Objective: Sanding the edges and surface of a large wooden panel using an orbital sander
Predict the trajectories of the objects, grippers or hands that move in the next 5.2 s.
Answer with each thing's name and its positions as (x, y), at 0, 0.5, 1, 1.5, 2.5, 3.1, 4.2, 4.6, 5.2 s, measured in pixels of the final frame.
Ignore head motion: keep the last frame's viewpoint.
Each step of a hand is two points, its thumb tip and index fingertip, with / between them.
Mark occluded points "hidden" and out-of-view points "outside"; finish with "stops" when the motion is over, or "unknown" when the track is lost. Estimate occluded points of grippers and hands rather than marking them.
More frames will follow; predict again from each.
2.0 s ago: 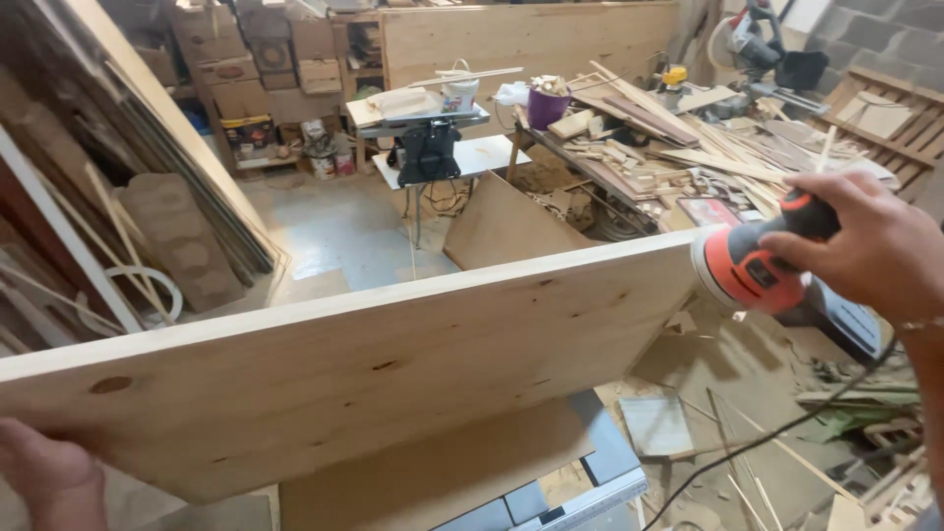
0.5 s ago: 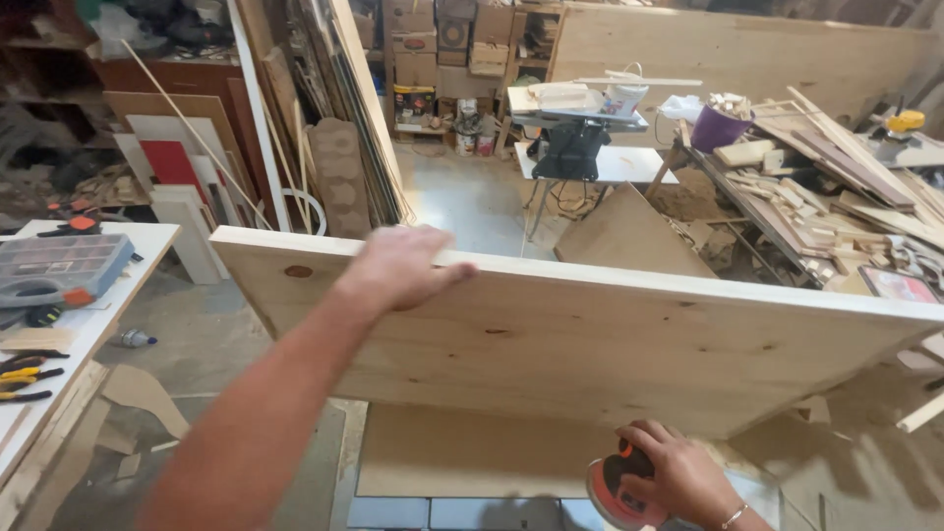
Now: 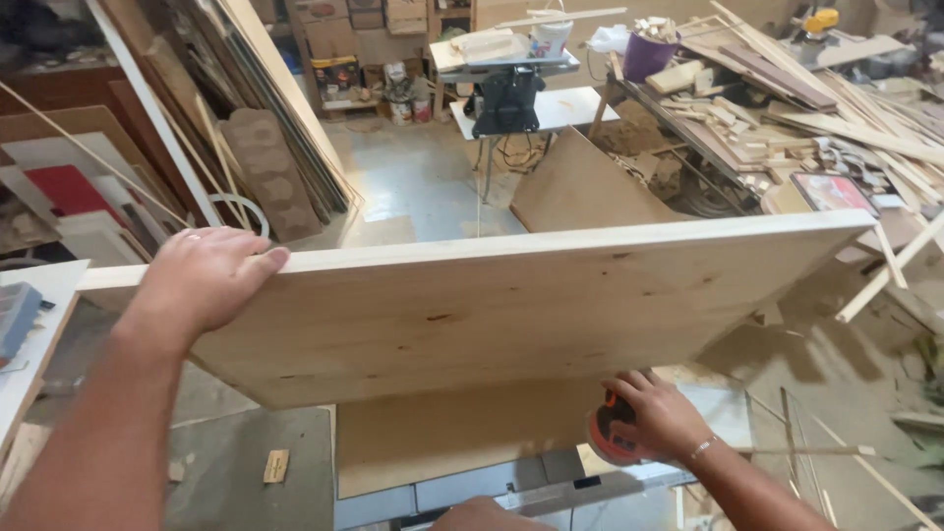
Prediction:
large wooden panel: (479, 317) (482, 312) (488, 311) (490, 310) (455, 353) (426, 360) (443, 349) (464, 342) (501, 338)
orange and black orbital sander: (625, 428) (585, 418) (580, 413) (580, 409) (595, 406) stops
left hand: (283, 254)/(271, 252) (468, 255)/(423, 242) (480, 257)/(424, 250) (468, 251)/(432, 241) (231, 284)/(210, 249) (154, 303)/(141, 278) (242, 322)/(211, 267) (348, 310)/(320, 264) (282, 328)/(229, 283)
right hand: (614, 430)/(604, 386) (574, 423)/(570, 389) (571, 415)/(563, 385) (573, 418)/(563, 389) (391, 311)/(412, 250) (564, 293)/(598, 244) (503, 285)/(534, 239) (534, 291)/(545, 248) (902, 270)/(863, 281)

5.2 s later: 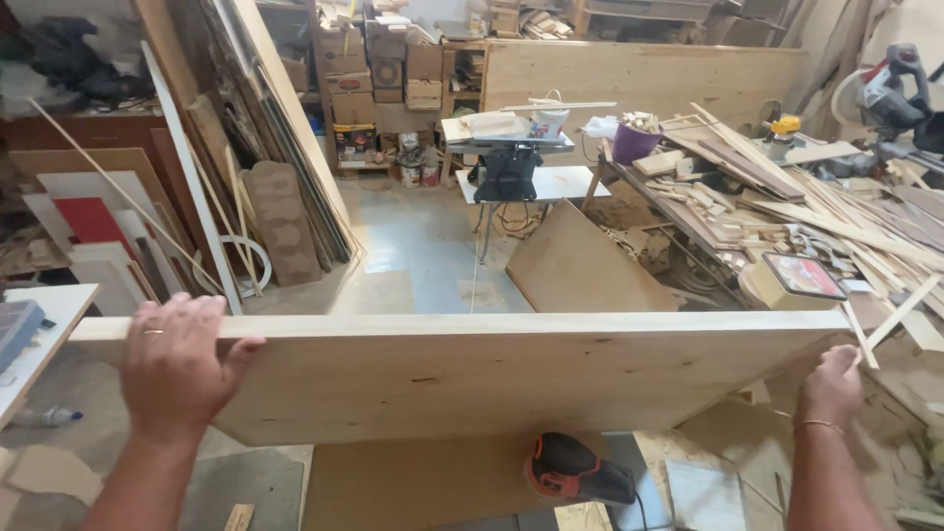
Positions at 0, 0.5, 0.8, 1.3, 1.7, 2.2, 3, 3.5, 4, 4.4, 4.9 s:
large wooden panel: (469, 381) (470, 379) (476, 375) (487, 315) (459, 231) (364, 133) (396, 244) (410, 356) (403, 371) (391, 361) (382, 373)
left hand: (261, 349)/(219, 304) (531, 347)/(493, 328) (554, 330)/(511, 306) (554, 272)/(497, 252) (597, 132)/(504, 107) (466, 73)/(414, 90) (130, 404)/(175, 347) (180, 474)/(232, 445) (193, 473)/(238, 456) (117, 475)/(153, 481) (282, 311)/(273, 289)
right hand: (846, 346)/(815, 355) (655, 432)/(648, 423) (539, 456)/(530, 459) (484, 436)/(464, 446) (496, 325)/(453, 323) (606, 127)/(572, 118) (453, 150)/(513, 147) (448, 285)/(499, 268) (435, 305)/(484, 289) (439, 309)/(482, 292) (439, 311)/(470, 286)

